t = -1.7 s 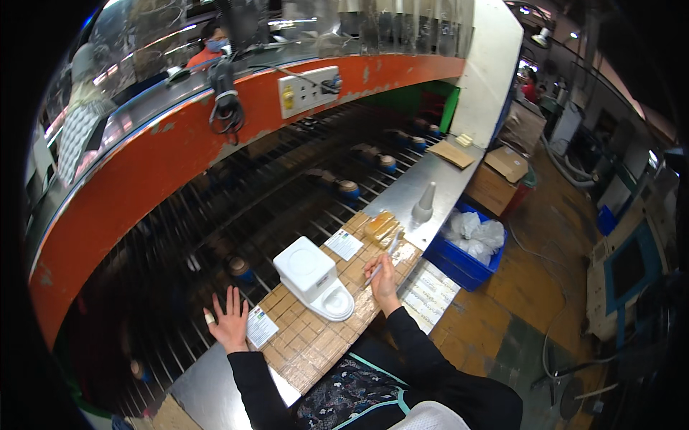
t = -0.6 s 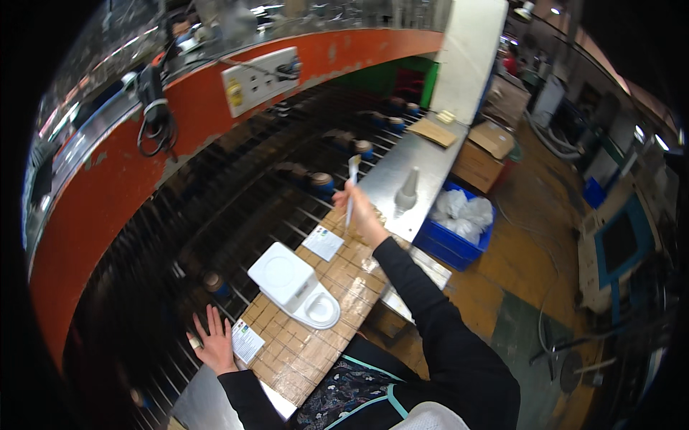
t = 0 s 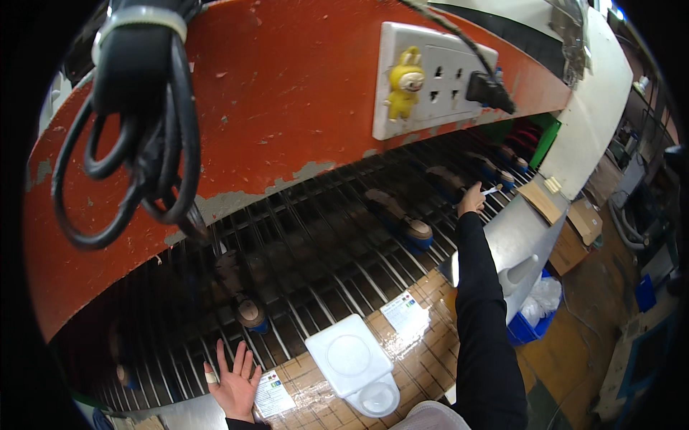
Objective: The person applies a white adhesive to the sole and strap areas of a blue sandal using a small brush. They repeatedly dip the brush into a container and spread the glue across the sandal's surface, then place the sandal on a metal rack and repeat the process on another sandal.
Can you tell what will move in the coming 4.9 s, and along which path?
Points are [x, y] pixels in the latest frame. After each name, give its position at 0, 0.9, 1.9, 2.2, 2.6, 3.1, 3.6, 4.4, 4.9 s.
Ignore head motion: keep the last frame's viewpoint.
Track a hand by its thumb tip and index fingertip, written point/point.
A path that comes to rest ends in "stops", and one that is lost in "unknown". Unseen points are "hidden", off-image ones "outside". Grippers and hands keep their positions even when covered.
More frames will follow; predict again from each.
small white glue brush: [488, 191] [409, 184] [425, 391] [403, 382] [399, 384] [401, 379] [408, 380] outside outside
black-strapped sandal on blue last: [403, 220] [405, 228] outside outside outside outside outside outside outside
black-strapped sandal on blue last: [452, 185] [391, 150] hidden hidden hidden hidden hidden hidden hidden
left hand: [202, 362]/[218, 340] [210, 359]/[225, 336] outside unknown
right hand: [479, 181]/[476, 195] [405, 221]/[417, 185] [435, 400]/[436, 396] [416, 385]/[419, 382] [411, 384]/[416, 382] [411, 382]/[415, 379] [419, 379]/[418, 382] outside outside

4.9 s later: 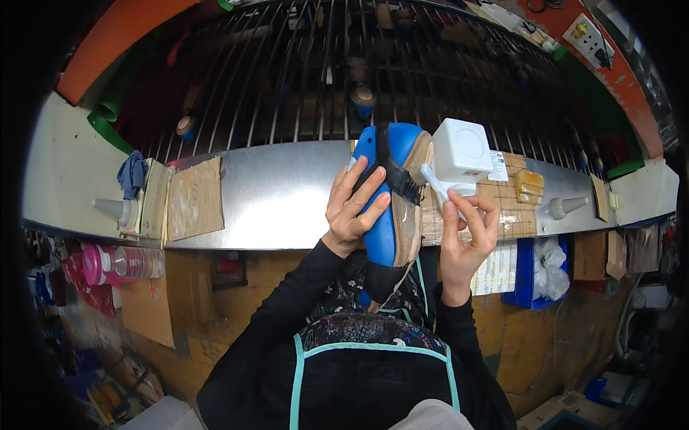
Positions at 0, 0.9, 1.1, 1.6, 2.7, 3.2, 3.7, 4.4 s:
small white glue brush: [438, 187] [451, 186] [448, 187] [450, 188] [439, 209] [428, 229] [442, 223] [427, 216]
left hand: [395, 209]/[389, 194] [391, 214]/[390, 208] [395, 212]/[392, 203] [395, 211]/[394, 202] [399, 214]/[396, 199] [397, 204]/[385, 193] [393, 187]/[371, 179] [395, 209]/[388, 197]
right hand: [444, 204]/[450, 192] [458, 200]/[467, 187] [459, 204]/[466, 191] [463, 203]/[470, 190] [454, 218]/[458, 204] [444, 227]/[446, 213] [444, 236]/[447, 225] [435, 234]/[440, 222]

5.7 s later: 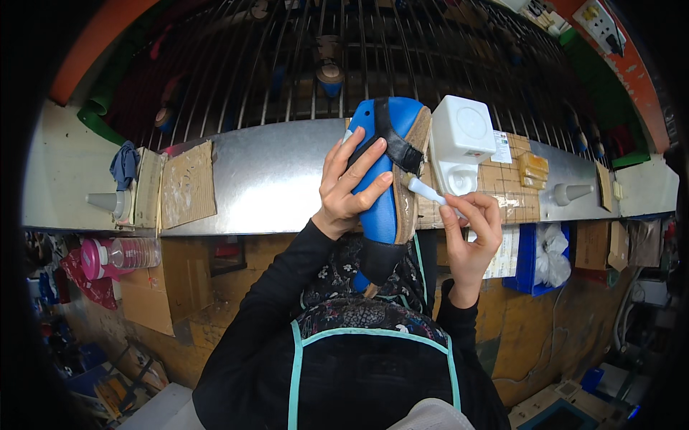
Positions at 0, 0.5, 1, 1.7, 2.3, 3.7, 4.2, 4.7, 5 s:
small white glue brush: [433, 195] [439, 191] [435, 200] [430, 214] [436, 207] [418, 209] [419, 219] [421, 223] [420, 215]
black-strapped sandal on blue last: [390, 188] [395, 195] [392, 191] [384, 172] [383, 170] [373, 156] [379, 150] [375, 151] [370, 151]
left hand: [395, 188]/[391, 176] [400, 191]/[398, 182] [396, 184]/[394, 173] [395, 159]/[386, 144] [392, 154]/[370, 137] [381, 143]/[361, 121] [387, 137]/[364, 107] [372, 138]/[356, 110] [369, 141]/[357, 113]
right hand: [441, 209]/[450, 197] [450, 205]/[459, 192] [447, 210]/[453, 199] [439, 222]/[443, 210] [444, 211]/[446, 198] [427, 219]/[433, 205] [429, 223]/[436, 210] [429, 235]/[430, 223] [428, 230]/[430, 220]

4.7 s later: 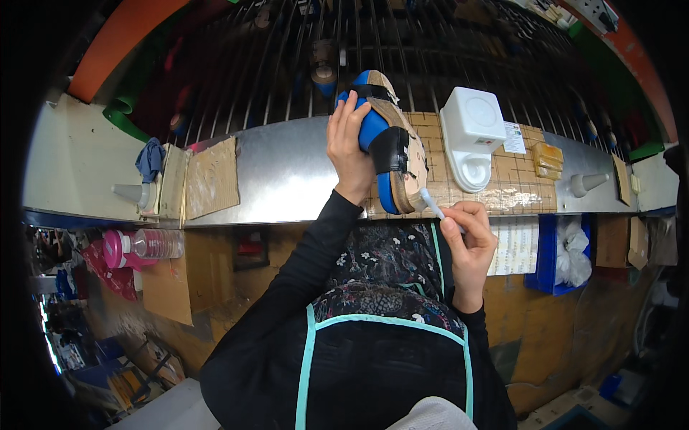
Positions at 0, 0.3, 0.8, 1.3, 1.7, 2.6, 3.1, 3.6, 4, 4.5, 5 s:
small white glue brush: [434, 205] [433, 198] [435, 192] [443, 190] [448, 165] [458, 155] [460, 165] [455, 185] [453, 196] [442, 162] [491, 184]
black-strapped sandal on blue last: [389, 140] [384, 141] [383, 140] [395, 137] [409, 143] [422, 175] [428, 189] [427, 205] [425, 213] [423, 217] [353, 180]
left hand: [386, 129]/[369, 102] [383, 131]/[369, 105] [378, 130]/[366, 105] [387, 129]/[378, 104] [401, 144]/[393, 113] [403, 230]/[421, 193] [405, 246]/[424, 213] [406, 264]/[429, 232] [407, 267]/[430, 242] [403, 266]/[430, 234] [294, 171]/[361, 123]
right hand: [441, 218]/[442, 206] [440, 213]/[442, 203] [442, 203]/[447, 191] [446, 198]/[451, 186] [452, 176]/[455, 162] [462, 163]/[463, 149] [465, 174]/[466, 159] [459, 191]/[460, 178] [457, 198]/[459, 186] [450, 176]/[451, 166] [500, 194]/[503, 192]

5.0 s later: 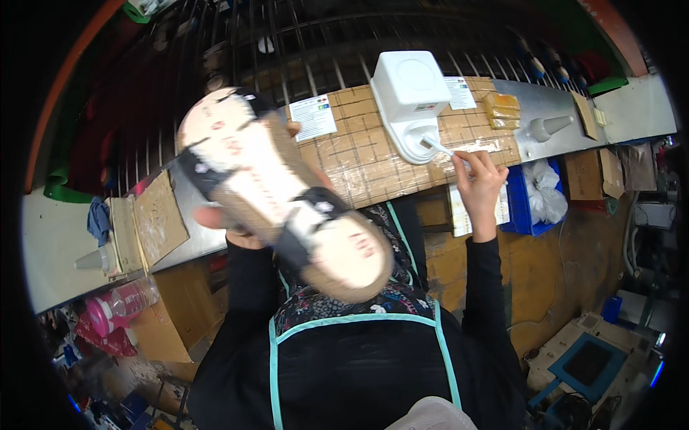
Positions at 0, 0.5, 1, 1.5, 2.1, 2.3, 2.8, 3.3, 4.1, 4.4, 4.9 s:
small white glue brush: [442, 149] [438, 148] [427, 147] [374, 158] [354, 132] [356, 141] [371, 153] [371, 155] [357, 184] [346, 169] [347, 159]
black-strapped sandal on blue last: [280, 196] [241, 204] [333, 177] [344, 184] [329, 184] [330, 186] [336, 188] [336, 190] [326, 188] stops
left hand: [214, 209]/[275, 126] [227, 179]/[280, 151] [290, 151]/[333, 150] [325, 181]/[341, 163] [315, 190]/[324, 164] [315, 188]/[325, 162] [314, 171]/[337, 165] [311, 167]/[342, 169] [284, 158]/[323, 150] [285, 161]/[322, 158] [292, 163]/[322, 169]
right hand: [454, 158]/[457, 156] [453, 152]/[456, 153] [431, 155]/[435, 144] [391, 172]/[392, 157] [373, 148]/[377, 133] [373, 150]/[375, 135] [387, 161]/[390, 146] [394, 162]/[396, 147] [374, 191]/[376, 179] [364, 185]/[366, 172] [365, 174]/[368, 159]

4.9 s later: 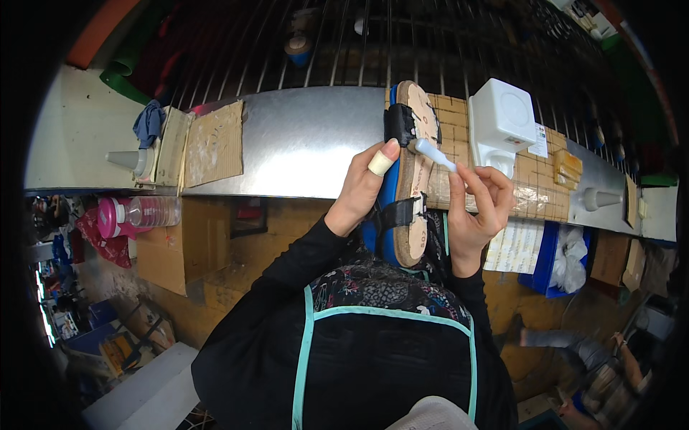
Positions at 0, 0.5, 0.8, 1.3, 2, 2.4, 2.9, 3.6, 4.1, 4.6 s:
small white glue brush: [439, 158] [438, 179] [436, 193] [433, 209] [460, 178] [451, 219] [441, 212] [442, 214] stops
black-strapped sandal on blue last: [405, 174] [407, 172] [408, 168] [408, 163] [415, 175] [395, 172] [388, 167] [389, 165] [389, 162] [393, 157]
left hand: [391, 140]/[408, 158] [397, 137]/[411, 155] [397, 131]/[412, 147] [398, 124]/[413, 140] [401, 134]/[419, 144] [387, 138]/[392, 138] [390, 146]/[378, 129] [391, 146]/[379, 127] [392, 142]/[379, 125] [390, 126]/[391, 123]
right hand: [449, 177]/[459, 165] [448, 193]/[456, 181] [446, 206]/[454, 195] [446, 219]/[454, 209] [467, 198]/[472, 188] [460, 231]/[460, 222] [452, 227]/[456, 218] [452, 230]/[458, 219] stops

